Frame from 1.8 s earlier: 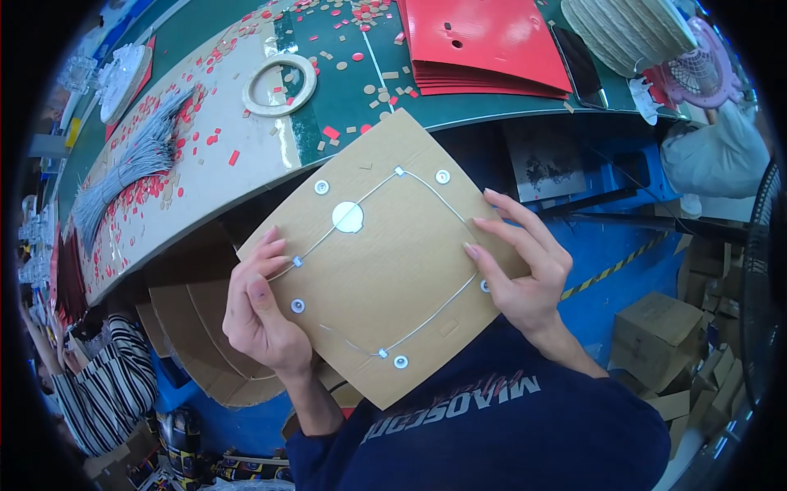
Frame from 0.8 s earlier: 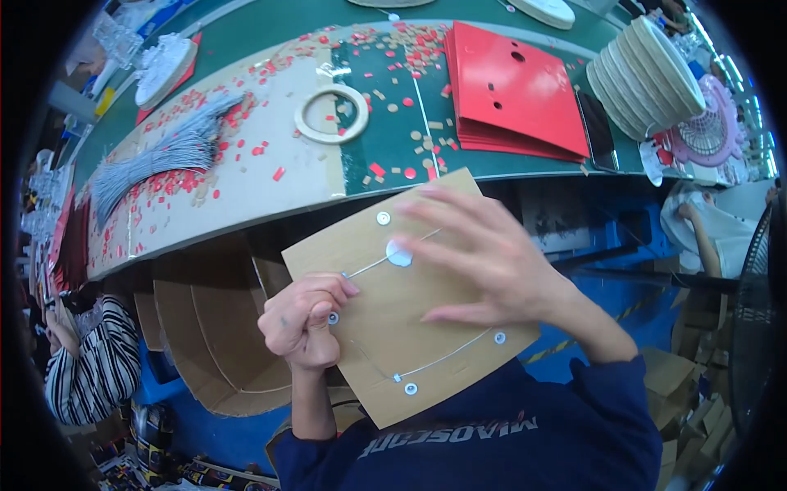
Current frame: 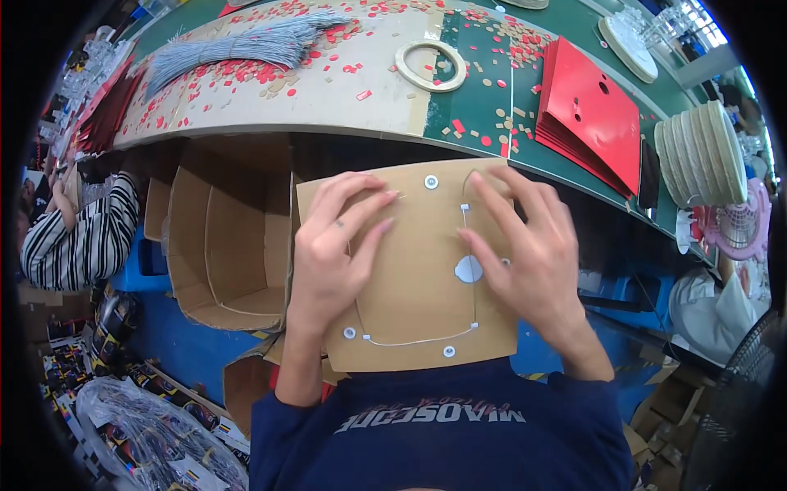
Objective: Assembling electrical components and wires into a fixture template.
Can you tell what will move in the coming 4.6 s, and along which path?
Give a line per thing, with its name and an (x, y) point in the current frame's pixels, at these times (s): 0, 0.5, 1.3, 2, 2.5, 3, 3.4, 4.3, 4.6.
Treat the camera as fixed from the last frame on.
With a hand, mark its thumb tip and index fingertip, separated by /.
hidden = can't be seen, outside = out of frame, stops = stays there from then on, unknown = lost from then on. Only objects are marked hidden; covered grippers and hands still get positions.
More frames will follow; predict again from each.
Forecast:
cardboard template with attached clear fixture: (412, 268) (442, 261) (458, 248) (462, 254) (457, 259) (459, 261) (456, 253) stops
thin silver wire tie: (421, 341) (455, 334) (484, 323) (479, 329) (474, 332) (482, 331) (466, 324) stops
left hand: (382, 222)/(387, 193) (413, 204)/(427, 192) (443, 197)/(461, 187) (436, 204)/(441, 194) (425, 204)/(422, 193) (415, 203)/(419, 208) (399, 171)/(403, 188) (422, 192)/(444, 180) (435, 196)/(457, 179)
right hand: (480, 225)/(492, 175) (482, 195)/(477, 178) (487, 205)/(481, 189) (469, 201)/(476, 195) (488, 172)/(477, 161) (490, 182)/(479, 169) (488, 187)/(480, 175) (485, 189)/(479, 178) (480, 197)/(475, 183)

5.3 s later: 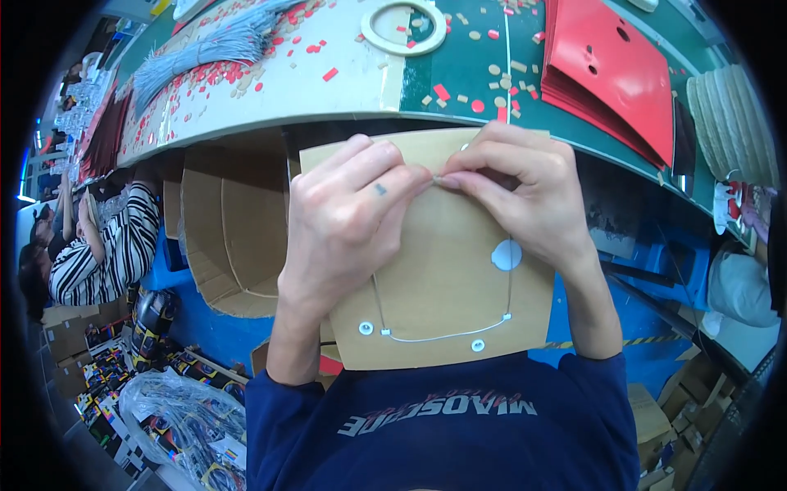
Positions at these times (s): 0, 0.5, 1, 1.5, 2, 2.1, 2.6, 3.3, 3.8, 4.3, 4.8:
cardboard template with attached clear fixture: (433, 252) (433, 254) (424, 233) (443, 225) (433, 231) (430, 235) (429, 243) (428, 269) (437, 247) (429, 238) (420, 244)
thin silver wire tie: (448, 335) (442, 337) (444, 304) (475, 296) (461, 292) (458, 295) (453, 301) (449, 343) (449, 332) (439, 325) (434, 332)
right hand: (453, 175)/(451, 162) (446, 177)/(449, 166) (433, 145)/(439, 136) (447, 131)/(449, 125) (425, 138)/(426, 129) (421, 144)/(423, 134) (402, 151)/(409, 138) (428, 179)/(429, 169) (454, 173)/(450, 156) (450, 169)/(446, 152) (443, 174)/(447, 164)

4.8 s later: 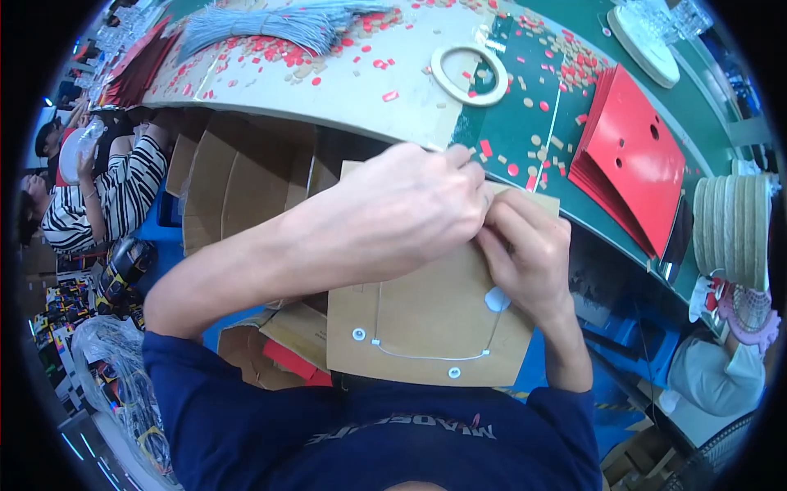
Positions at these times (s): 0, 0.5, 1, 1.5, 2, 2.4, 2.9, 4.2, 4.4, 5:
thin silver wire tie: (430, 358) (431, 358) (455, 352) (449, 350) (439, 347) (447, 350) (451, 349) (440, 351) stops
left hand: (435, 211)/(448, 196) (417, 230)/(423, 215) (462, 234)/(453, 221) (461, 240)/(453, 224) (446, 238)/(447, 215) (454, 255)/(462, 213) (461, 261)/(461, 222) (433, 246)/(449, 206) (433, 245)/(451, 205) (433, 248)/(454, 203)
right hand: (472, 224)/(479, 217) (469, 221)/(475, 214) (486, 204)/(489, 200) (485, 206)/(485, 200) (484, 203)/(492, 198) (495, 208)/(496, 201) (494, 228)/(487, 200) (472, 219)/(475, 200) (479, 215)/(475, 197) (482, 223)/(473, 205)

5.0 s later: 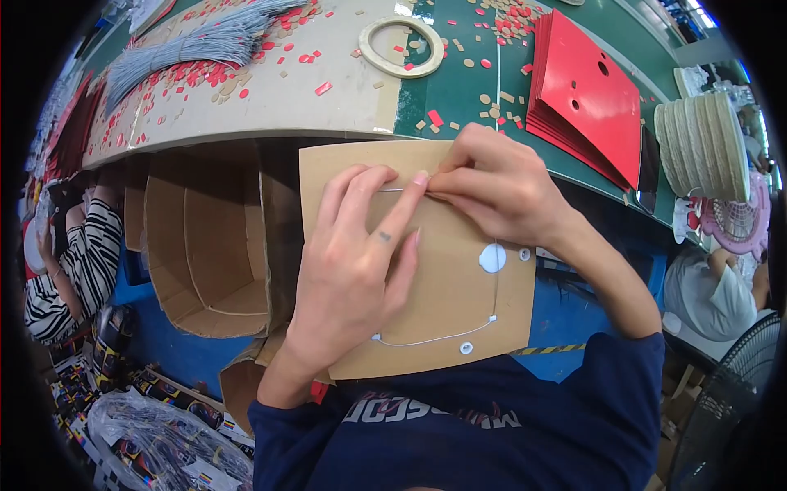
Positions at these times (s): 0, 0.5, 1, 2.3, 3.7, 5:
cardboard template with attached clear fixture: (424, 260) (426, 261) (429, 256) (562, 210) hidden outside
thin silver wire tie: (435, 339) (439, 340) (449, 336) (575, 303) hidden hidden
clear fixture with round white base: outside outside outside outside outside (154, 302)
left hand: (403, 234)/(414, 182) (405, 245)/(431, 190) (406, 244)/(432, 190) unknown
right hand: (448, 195)/(434, 180) (444, 197)/(438, 170) (439, 181)/(412, 130) (609, 264)/(619, 234) unknown

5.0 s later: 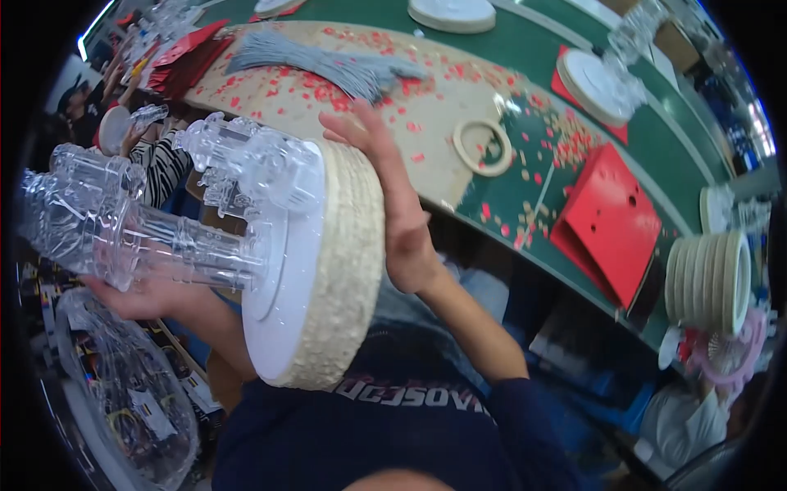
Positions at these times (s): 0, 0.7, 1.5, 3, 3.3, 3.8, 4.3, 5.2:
clear fixture with round white base: (264, 245) (469, 350) (433, 301) (443, 283) (436, 290) (443, 290) (450, 291) (453, 290)
left hand: (85, 281)/(80, 239) (389, 300)/(415, 305) (368, 330)/(380, 319) (427, 382)/(420, 368) (405, 369)/(399, 371) (388, 354)/(380, 353) (375, 333)/(367, 340) (380, 333)/(370, 338)
right hand: (431, 211)/(347, 107) (552, 353)/(539, 328) (505, 296)/(509, 300) (418, 376)/(421, 370) (415, 381)/(420, 382) (416, 364)/(407, 348) (583, 266)/(619, 242) (586, 250)/(607, 215)

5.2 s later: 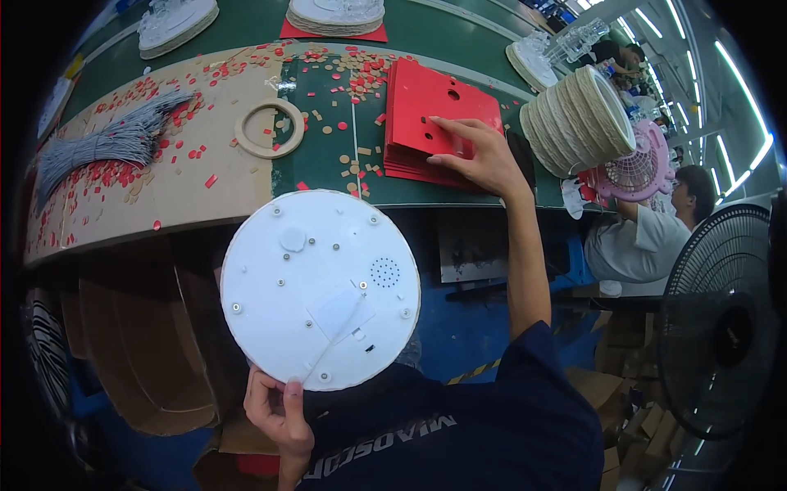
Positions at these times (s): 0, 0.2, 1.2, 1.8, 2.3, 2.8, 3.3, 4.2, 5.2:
clear fixture with round white base: (321, 290) (319, 292) (262, 313) (311, 299) (315, 298) (324, 295) (315, 297) (308, 289) (304, 308)
red and brown punched cardboard template: (440, 113) (446, 120) (351, 277) (310, 301) (317, 301) (324, 299) (317, 298) (306, 290) (303, 309)
left hand: (288, 380)/(285, 390) (289, 383)/(284, 393) (290, 368)/(287, 387) (266, 370)/(276, 347) (273, 367)/(273, 345) (274, 361)/(269, 336) (263, 338)/(196, 289) (274, 334)/(206, 253) (251, 331)/(218, 271)
right hand: (433, 164)/(435, 119) (494, 103)/(488, 79) (459, 294)/(451, 283) (408, 357)/(396, 326) (408, 349)/(411, 293) (412, 359)/(415, 309) (403, 345)/(412, 302) (406, 345)/(403, 292) (368, 284)/(356, 212)

